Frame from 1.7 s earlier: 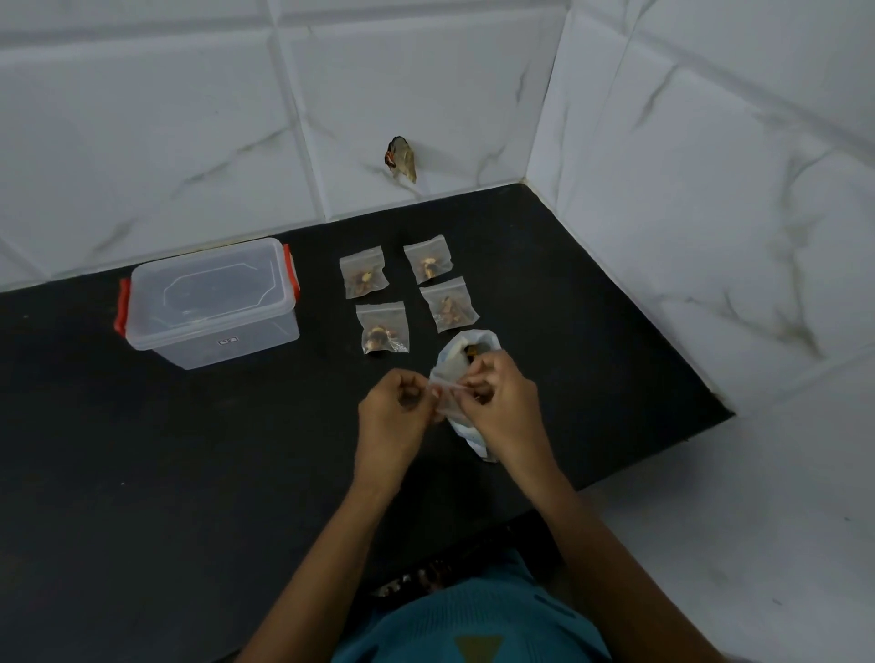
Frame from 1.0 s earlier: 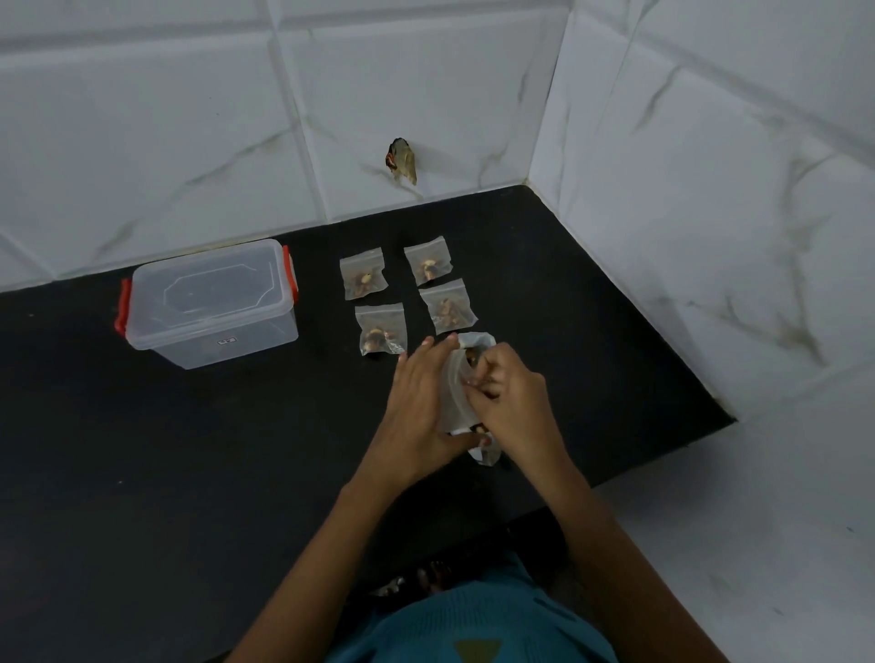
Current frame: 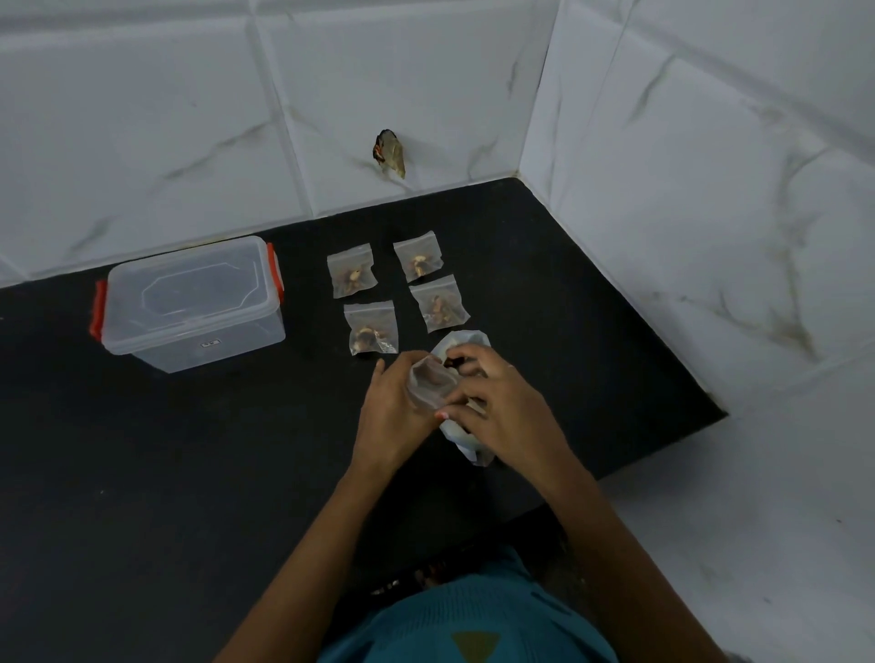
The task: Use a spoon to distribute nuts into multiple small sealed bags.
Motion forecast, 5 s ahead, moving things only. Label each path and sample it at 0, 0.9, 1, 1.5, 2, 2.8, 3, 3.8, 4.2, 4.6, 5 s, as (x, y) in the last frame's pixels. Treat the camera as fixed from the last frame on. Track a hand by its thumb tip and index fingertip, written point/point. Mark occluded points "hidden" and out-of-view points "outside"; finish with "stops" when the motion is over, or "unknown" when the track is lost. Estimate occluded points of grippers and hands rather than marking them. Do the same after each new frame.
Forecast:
small clear zip bag: (432, 383) (415, 401) (415, 401) (411, 408) (442, 448) (444, 446) (436, 444) (439, 441) (439, 442) (435, 443) (415, 418)
wooden spoon: hidden (483, 403) (481, 396) (504, 388) (504, 392) (502, 394) (503, 391) (504, 399) (505, 408) (509, 400) (509, 399)
left hand: (465, 400)/(444, 355) (444, 418)/(420, 375) (443, 417)/(421, 375) (439, 413)/(421, 385) (470, 453)/(458, 429) (469, 453)/(463, 431) (461, 450)/(454, 426) (464, 449)/(456, 423) (465, 452)/(457, 425) (460, 454)/(452, 425) (443, 433)/(426, 391)
right hand: (436, 407)/(439, 399) (506, 410)/(499, 392) (500, 405)/(487, 385) (518, 371)/(513, 376) (503, 384)/(499, 380) (530, 377)/(517, 384) (515, 376)/(509, 376) (508, 383)/(502, 384) (529, 391)/(519, 399) (533, 383)/(523, 390) (539, 385)/(527, 390)

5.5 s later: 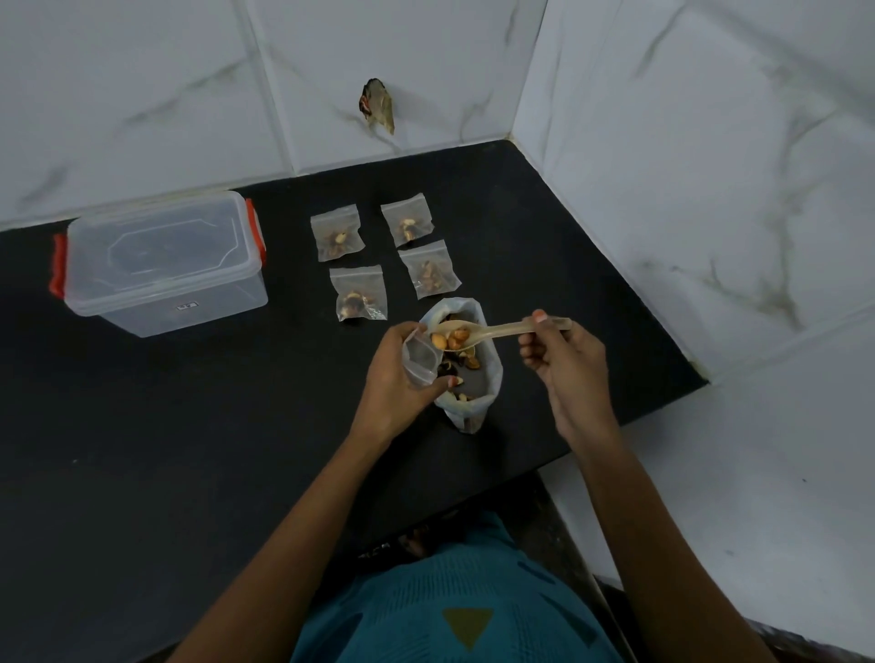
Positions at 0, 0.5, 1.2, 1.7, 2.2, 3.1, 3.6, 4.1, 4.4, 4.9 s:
small clear zip bag: (421, 358) (426, 348) (419, 351) (396, 367) (406, 376) (404, 376) (399, 368) (421, 350) stops
wooden spoon: (495, 331) (460, 344) (469, 330) (496, 356) (476, 362) (477, 366) (495, 353) (475, 332) (454, 343) (455, 346)
left hand: (454, 379)/(426, 326) (463, 358)/(431, 313) (457, 365)/(426, 318) (429, 378)/(403, 337) (436, 388)/(414, 349) (434, 389)/(415, 348) (434, 384)/(409, 338) (453, 370)/(426, 320) (458, 367)/(428, 321) (461, 364)/(429, 319)
right hand: (536, 314)/(523, 318) (457, 339)/(451, 335) (491, 323)/(479, 314) (512, 347)/(505, 346) (495, 346)/(483, 359) (502, 352)/(489, 363) (527, 345)/(515, 348) (503, 319)/(492, 321) (462, 348)/(454, 334) (464, 355)/(459, 334)

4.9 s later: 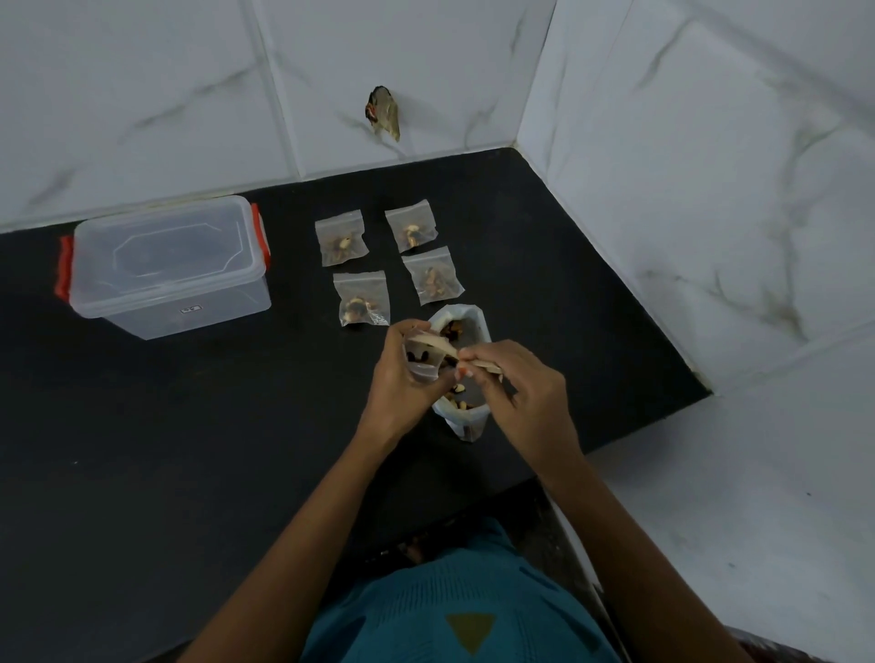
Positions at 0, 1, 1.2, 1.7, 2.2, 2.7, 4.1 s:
wooden spoon: (457, 354) (457, 355) (465, 349) (459, 360) (476, 347) (463, 364) (478, 345)
right hand: (466, 364)/(461, 343) (479, 367)/(466, 346) (489, 354)/(484, 342) (487, 377)/(472, 354) (503, 365)/(496, 348) (493, 384)/(478, 352) (510, 366)/(495, 343)

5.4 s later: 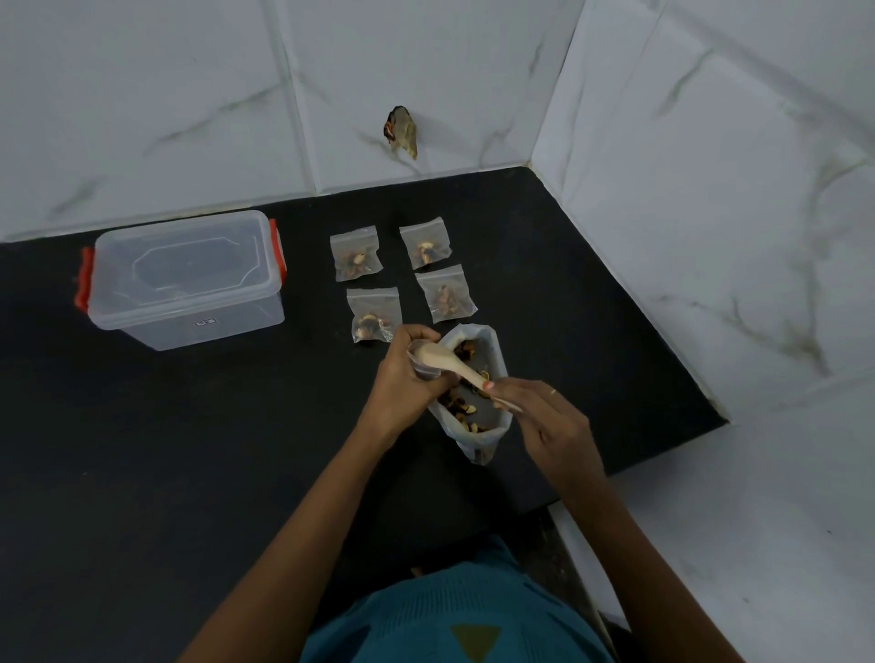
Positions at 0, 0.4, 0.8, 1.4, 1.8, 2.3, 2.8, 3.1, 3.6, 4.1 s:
small clear zip bag: (427, 362) (426, 348) (433, 349) (437, 360) (414, 383) (409, 396) stops
wooden spoon: (469, 373) (473, 372) (477, 373) (505, 358) (532, 372) (498, 380) (483, 378) (480, 377) (481, 380) (486, 381)
left hand: (458, 372)/(440, 334) (463, 366)/(439, 314) (466, 367)/(445, 315) (463, 376)/(445, 321) (437, 396)/(424, 346) (422, 415)/(419, 367) (432, 412)/(429, 368) stops
right hand: (512, 396)/(495, 374) (517, 391)/(501, 368) (518, 387)/(508, 363) (549, 364)/(531, 357) (561, 374)/(550, 367) (508, 384)/(501, 375) (507, 373)/(496, 374) (502, 373)/(490, 374) (503, 378)/(491, 377) (516, 383)/(506, 381)

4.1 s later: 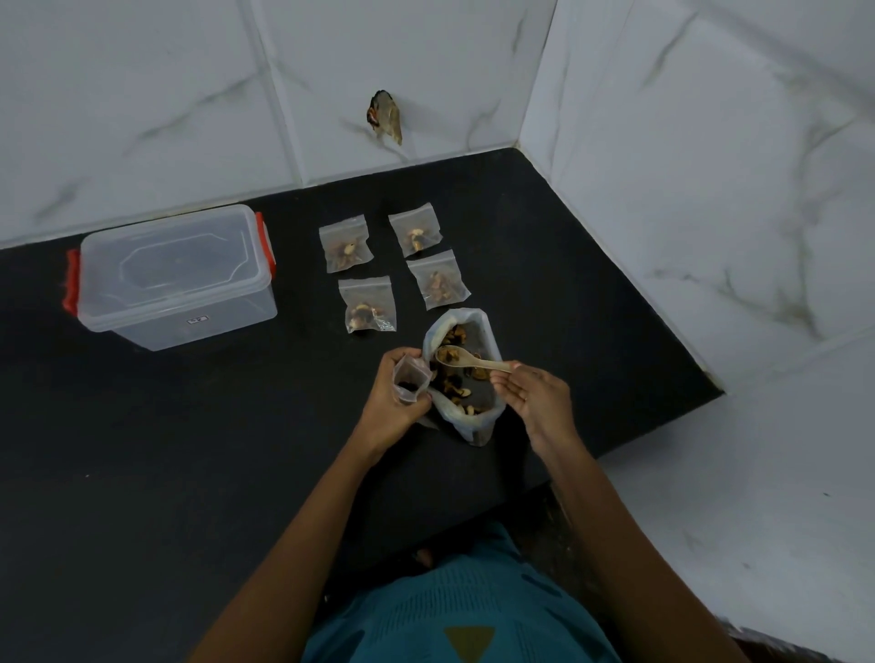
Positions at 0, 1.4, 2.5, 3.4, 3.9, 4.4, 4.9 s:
small clear zip bag: (410, 379) (435, 357) (416, 368) (438, 364) (449, 372) (453, 359) (457, 350)
wooden spoon: (481, 364) (465, 363) (487, 377) (489, 388) (490, 397) stops
left hand: (429, 396)/(422, 353) (467, 374)/(444, 328) (447, 380)/(418, 336) (460, 395)/(441, 327) (436, 338)/(438, 333) (449, 333)/(457, 320) (451, 334)/(456, 313)
right hand: (511, 365)/(502, 363) (485, 384)/(482, 363) (504, 377)/(499, 375) (461, 363)/(456, 353) (468, 351)/(473, 341) (471, 336)/(487, 297) (477, 319)/(471, 311)

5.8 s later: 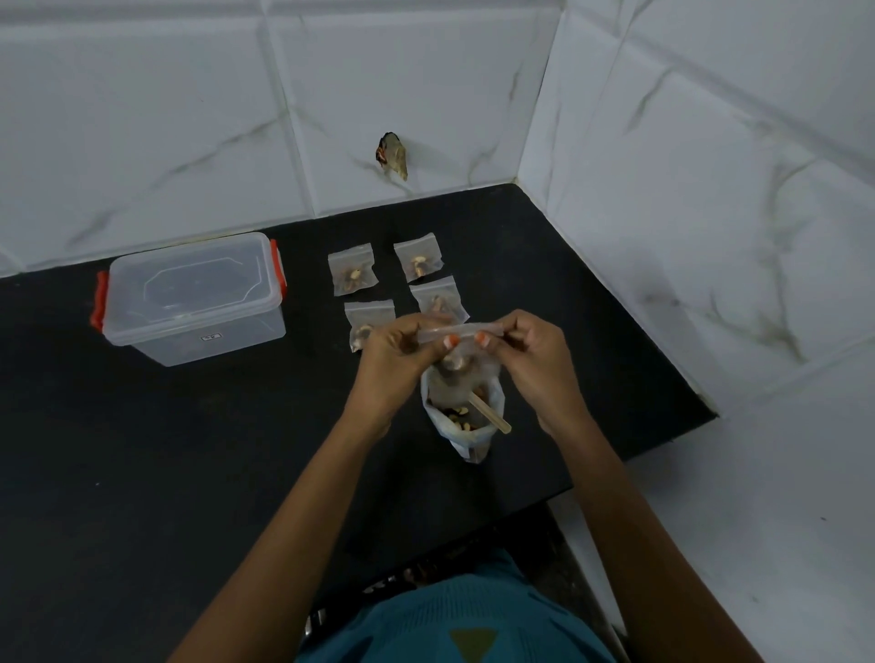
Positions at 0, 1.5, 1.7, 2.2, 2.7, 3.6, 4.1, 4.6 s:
small clear zip bag: (461, 364) (453, 365) (457, 372) (455, 364) (463, 368) (463, 346) (487, 305) (487, 266)
left hand: (451, 339)/(459, 330) (463, 337)/(470, 330) (461, 340)/(469, 334) (445, 333)/(455, 323) (442, 334)/(449, 327) (433, 311)/(443, 311) (476, 315)/(465, 277) (475, 263)/(463, 250)
right hand: (477, 335)/(476, 333) (472, 340)/(463, 331) (470, 341)/(464, 334) (476, 336)/(463, 328) (476, 338)/(469, 329) (488, 323)/(483, 319) (507, 284)/(502, 281) (498, 255)/(506, 246)

